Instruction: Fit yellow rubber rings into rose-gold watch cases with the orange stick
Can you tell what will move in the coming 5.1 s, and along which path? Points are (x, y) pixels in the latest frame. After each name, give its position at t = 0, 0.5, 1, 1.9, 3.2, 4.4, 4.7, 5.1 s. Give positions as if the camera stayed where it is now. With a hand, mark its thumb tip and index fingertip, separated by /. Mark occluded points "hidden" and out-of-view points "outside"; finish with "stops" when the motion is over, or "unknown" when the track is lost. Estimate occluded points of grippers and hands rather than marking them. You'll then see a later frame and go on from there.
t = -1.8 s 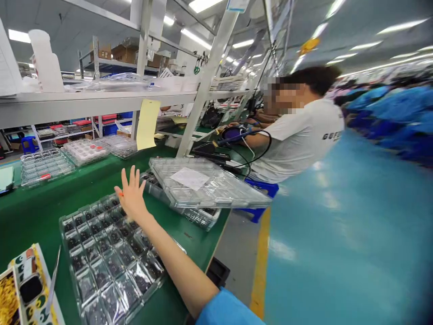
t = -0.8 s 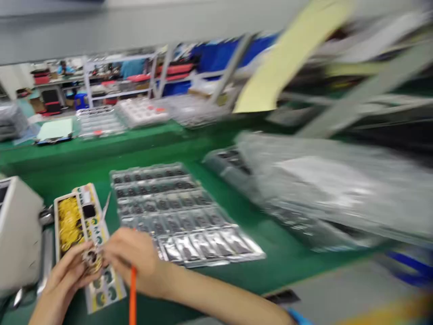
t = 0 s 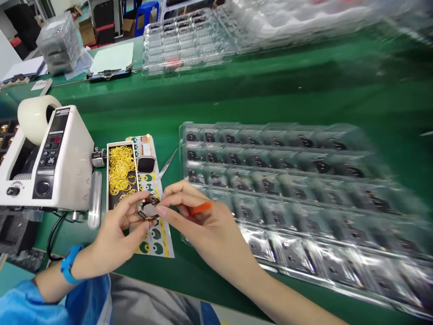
orange stick: (200, 209) (190, 213) (189, 213) (173, 208) (186, 254) (201, 287) (198, 283) (194, 272)
rose-gold watch case: (149, 209) (152, 210) (157, 209) (152, 206) (148, 219) (142, 233) stops
left hand: (152, 222)/(154, 196) (152, 225)/(155, 199) (160, 215)/(154, 200) (163, 209)/(147, 203) (152, 222)/(152, 214) (150, 238)/(143, 235) (149, 239)/(144, 237) (154, 239)/(144, 235)
right hand: (160, 205)/(160, 218) (160, 204)/(162, 219) (167, 204)/(168, 218) (160, 205)/(160, 210) (162, 225)/(154, 222) (159, 235)/(153, 241) (158, 233)/(157, 241) (159, 230)/(160, 244)

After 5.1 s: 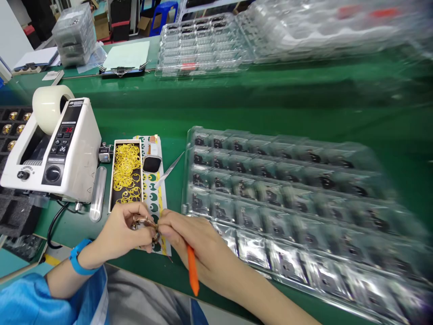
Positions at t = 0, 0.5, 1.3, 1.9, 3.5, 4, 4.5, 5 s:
orange stick: (192, 266) (215, 247) hidden hidden (199, 226) (194, 151) (191, 111) (238, 134)
rose-gold watch case: (146, 227) (143, 222) hidden hidden (162, 240) (138, 291) (177, 119) (206, 113)
left hand: (155, 233)/(146, 229) (160, 216)/(152, 222) (81, 228)/(92, 213) (56, 215)/(60, 227) (122, 214)/(121, 227) (192, 305)/(186, 257) (0, 184)/(11, 182) (25, 165)/(24, 168)
right hand: (162, 225)/(160, 239) (173, 215)/(184, 244) unknown

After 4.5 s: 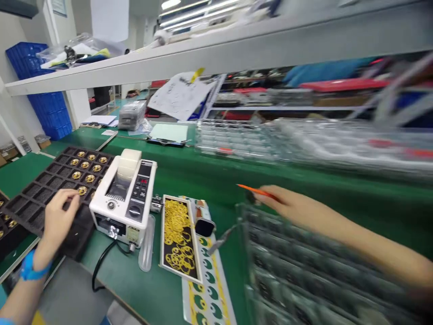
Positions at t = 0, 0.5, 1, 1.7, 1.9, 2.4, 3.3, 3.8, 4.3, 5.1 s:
orange stick: (257, 191) (324, 231) (386, 304) outside outside outside outside outside (262, 321) (220, 294)
rose-gold watch case: (252, 197) outside stops
rose-gold watch case: (82, 190) (82, 186) (140, 234) (216, 257) (212, 254) (226, 265) (213, 272) (207, 277) (220, 286) (182, 236)
left hand: (79, 198)/(82, 198) (85, 187)/(83, 188) (161, 235)/(147, 237) (217, 263)/(214, 240) (213, 260)/(211, 237) (231, 272)/(229, 249) (217, 275)/(222, 260) (221, 280)/(220, 276) (218, 299)/(234, 271) (188, 247)/(180, 223)
right hand: (250, 188)/(262, 200) (307, 232)/(310, 239) (357, 272)/(298, 285) (268, 311)/(248, 297) outside/(228, 305) (265, 303)/(246, 285) (288, 312)/(256, 295) (274, 310)/(248, 300) (242, 283)/(236, 285) (224, 275)/(209, 276)

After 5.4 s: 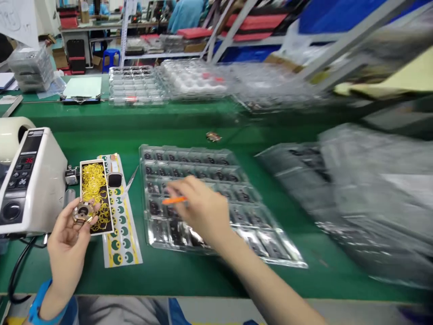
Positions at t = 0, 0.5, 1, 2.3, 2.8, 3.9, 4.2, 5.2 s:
orange stick: (175, 200) (231, 164) (225, 160) (151, 212) (148, 214) (136, 226) (155, 269) (140, 248)
rose-gold watch case: (84, 213) (90, 214) (101, 215) (118, 223) (121, 226) (118, 224) (117, 230) (117, 230)
left hand: (89, 217)/(80, 199) (94, 217)/(88, 199) (105, 226)/(101, 202) (118, 234)/(120, 206) (121, 237)/(124, 211) (121, 227)/(125, 222) (121, 228)/(111, 230) (120, 235)/(125, 221)
right hand: (174, 187)/(168, 187) (222, 174)/(227, 172) (214, 170)/(220, 176) (126, 221)/(129, 229) (127, 220)/(130, 230) (127, 221)/(129, 230) (128, 243)/(122, 252) (127, 232)/(124, 227)

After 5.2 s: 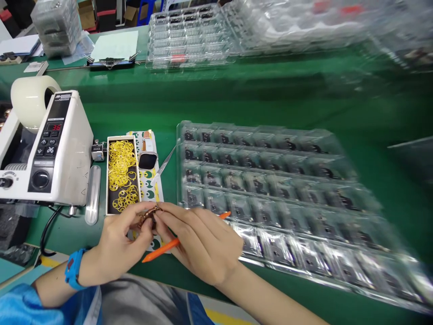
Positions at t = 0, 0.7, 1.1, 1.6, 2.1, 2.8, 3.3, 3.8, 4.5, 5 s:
orange stick: (177, 242) (175, 240) (172, 242) (177, 237) (187, 257) (192, 244) (203, 223) (196, 225) (184, 227) (182, 228)
rose-gold watch case: (147, 215) (146, 217) (145, 219) (144, 214) (139, 222) (142, 222) (147, 216) (149, 223) (152, 236) (152, 238)
left hand: (148, 221)/(157, 206) (147, 222)/(157, 208) (149, 224)/(158, 211) (149, 218)/(148, 207) (155, 225)/(141, 221) (161, 224)/(146, 227) (133, 231)/(137, 210) (21, 220)/(32, 234) (149, 238)/(141, 254) (146, 234)/(135, 253)
right hand: (160, 220)/(156, 214) (158, 219)/(155, 217) (160, 227)/(154, 218) (155, 215)/(153, 216) (160, 221)/(151, 224) (157, 218)/(170, 240) (156, 217)/(159, 231) unknown

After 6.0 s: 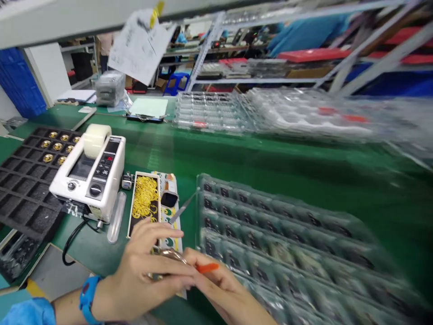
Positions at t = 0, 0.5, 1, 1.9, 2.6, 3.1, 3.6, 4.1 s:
orange stick: (206, 268) hidden hidden (242, 213) (247, 269) (190, 268) (223, 274) (230, 282)
rose-gold watch case: (169, 260) hidden hidden (221, 158) stops
rose-gold watch case: hidden hidden (47, 182) (47, 138) (176, 214) (168, 213) (178, 219) (173, 226)

